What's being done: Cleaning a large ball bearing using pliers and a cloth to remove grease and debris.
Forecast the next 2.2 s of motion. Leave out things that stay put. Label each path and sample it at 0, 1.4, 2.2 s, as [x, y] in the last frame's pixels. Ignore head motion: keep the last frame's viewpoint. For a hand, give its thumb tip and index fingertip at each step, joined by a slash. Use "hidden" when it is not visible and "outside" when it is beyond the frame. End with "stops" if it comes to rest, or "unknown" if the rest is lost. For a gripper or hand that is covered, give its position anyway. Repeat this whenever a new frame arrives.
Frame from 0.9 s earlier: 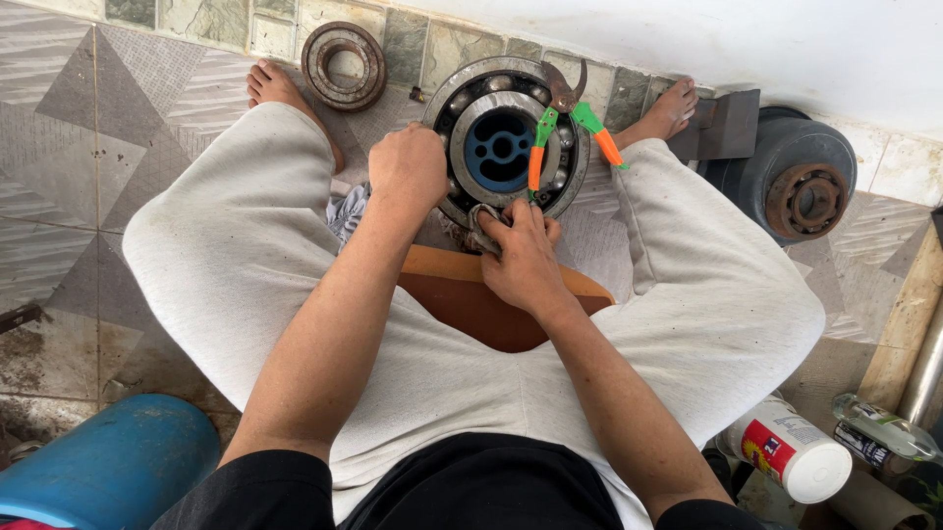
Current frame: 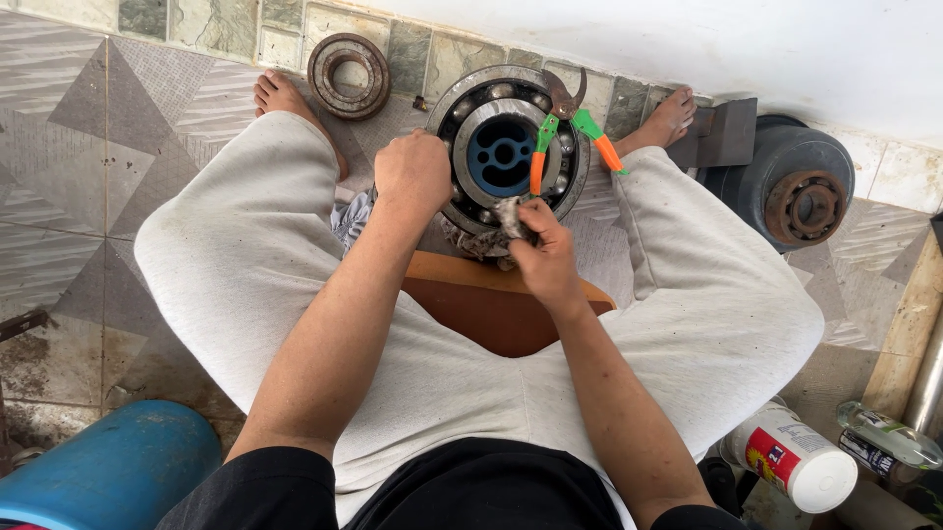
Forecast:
grease-stained cloth: [498, 230] [578, 264] [559, 252]
left hand: [445, 154]/[418, 147] [578, 251]/[597, 260] [580, 234]/[587, 221]
right hand: [512, 245]/[494, 222] [645, 248]/[641, 223] [589, 232]/[576, 224]

